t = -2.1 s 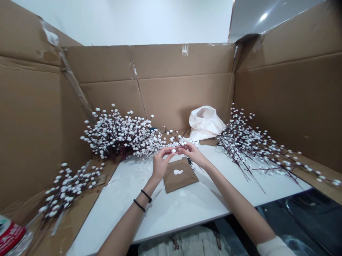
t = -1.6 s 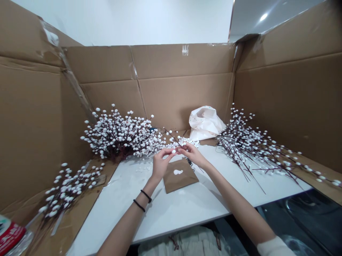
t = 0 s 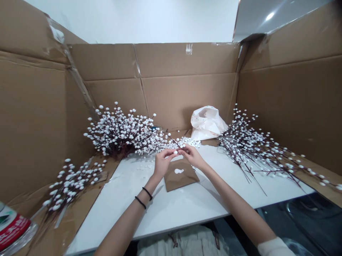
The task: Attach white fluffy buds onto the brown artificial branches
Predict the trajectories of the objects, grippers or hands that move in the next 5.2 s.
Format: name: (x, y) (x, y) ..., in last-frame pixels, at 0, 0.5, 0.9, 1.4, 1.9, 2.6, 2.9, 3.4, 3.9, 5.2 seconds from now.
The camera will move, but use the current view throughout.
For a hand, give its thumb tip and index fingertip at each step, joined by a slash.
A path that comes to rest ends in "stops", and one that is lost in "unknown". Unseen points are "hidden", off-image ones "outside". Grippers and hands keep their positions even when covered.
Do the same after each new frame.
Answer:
brown branch with white buds: (181, 149) (192, 143) (197, 141) (188, 141) (185, 150) (191, 155) (194, 160) (196, 164) (197, 165) (197, 166)
left hand: (177, 154)/(176, 152) (173, 150)/(173, 143) (178, 150)/(180, 149) (177, 147)/(176, 146) (177, 148)/(179, 146) (183, 152)/(185, 151) (182, 152)/(181, 151) (181, 152)/(176, 151) (181, 152)/(177, 151) (181, 153)/(178, 154)
right hand: (179, 151)/(179, 153) (188, 141)/(189, 142) (194, 135)/(195, 138) (188, 140)/(190, 142) (187, 142)/(187, 144) (186, 144)/(181, 146) (187, 144)/(184, 148) (183, 150)/(180, 149) (183, 152)/(180, 150) (182, 153)/(181, 152)

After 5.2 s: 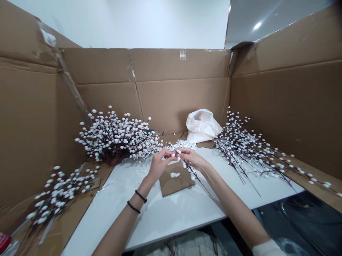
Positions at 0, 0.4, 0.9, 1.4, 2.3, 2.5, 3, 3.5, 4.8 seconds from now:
brown branch with white buds: (192, 170) (192, 171) (201, 155) (194, 161) (191, 171) (189, 173) (194, 176) (196, 177) (193, 182)
white fluffy bud: hidden hidden hidden hidden (167, 153) (169, 154) (174, 158) (179, 158) (170, 158)
left hand: (177, 157)/(174, 158) (176, 158)/(173, 158) (162, 150)/(166, 150) (171, 152)/(172, 149) (169, 153)/(167, 152) (170, 154)/(170, 152) (174, 157)/(175, 156) (179, 162)/(179, 159) (174, 160)/(171, 157)
right hand: (177, 157)/(176, 156) (176, 158)/(177, 158) (197, 137)/(194, 137) (189, 141)/(186, 142) (178, 151)/(178, 154) (175, 155)/(176, 158) (178, 149)/(176, 152) (178, 154)/(180, 157) (176, 161)/(178, 166)

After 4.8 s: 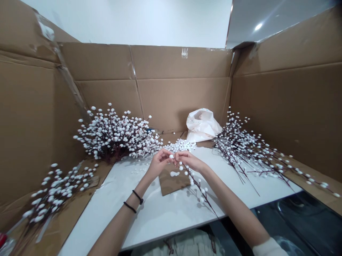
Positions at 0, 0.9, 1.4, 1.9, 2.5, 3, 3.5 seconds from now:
brown branch with white buds: (194, 181) (195, 181) (193, 182) (191, 180) (167, 169) (96, 195) (101, 211)
white fluffy bud: (171, 156) (171, 158) (171, 158) (173, 146) (175, 127) hidden hidden
left hand: (174, 159)/(171, 156) (174, 161)/(170, 158) (175, 161)/(169, 159) (173, 163)/(169, 156) (160, 199)/(166, 206) (88, 217)/(96, 215) (92, 226)/(96, 225)
right hand: (176, 160)/(178, 164) (175, 160)/(177, 164) (174, 159)/(176, 163) (180, 153)/(181, 156) (178, 135)/(174, 141) (192, 183)/(191, 190) unknown

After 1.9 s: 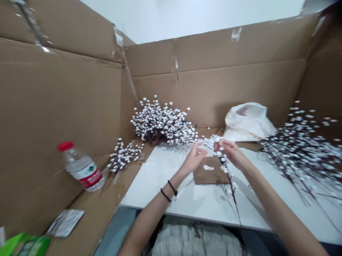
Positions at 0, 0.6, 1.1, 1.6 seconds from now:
brown branch with white buds: (228, 174) (206, 156) (146, 163) (147, 176)
white fluffy bud: (212, 136) (220, 117) hidden hidden
left hand: (208, 153)/(204, 146) (198, 180)/(201, 188) (142, 176)/(146, 177) (142, 184)/(143, 184)
right hand: (218, 145)/(218, 148) (222, 125)/(215, 131) (228, 176)/(226, 183) unknown

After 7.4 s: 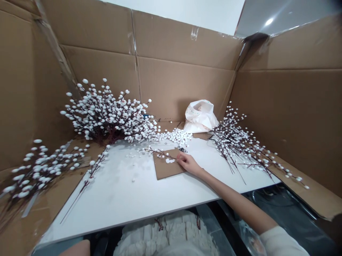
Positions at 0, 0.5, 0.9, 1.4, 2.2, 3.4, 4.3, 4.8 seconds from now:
brown branch with white buds: (166, 156) (172, 147) (173, 149) (177, 151) (176, 153) (183, 149) (183, 143) (191, 147)
right hand: (179, 161)/(179, 161) (184, 152)/(184, 154) (189, 150)/(188, 153) (192, 149)/(190, 151) (190, 151)/(188, 153) (197, 144)/(196, 146) (205, 140)/(204, 143) (208, 141)/(207, 143)

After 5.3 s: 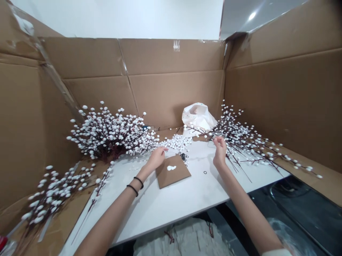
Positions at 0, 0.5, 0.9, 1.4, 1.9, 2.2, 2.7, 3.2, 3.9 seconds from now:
brown branch with white buds: (199, 139) (208, 126) (200, 125) (192, 130) (176, 126) (168, 132) (165, 147) (163, 148) (163, 149)
left hand: (163, 152)/(169, 151) (180, 141)/(175, 136) (181, 145)/(178, 145) (178, 143)/(179, 143) (167, 145)/(170, 147) (161, 153)/(163, 148) (167, 160)/(163, 160) (167, 159)/(162, 158) (167, 161)/(163, 162)

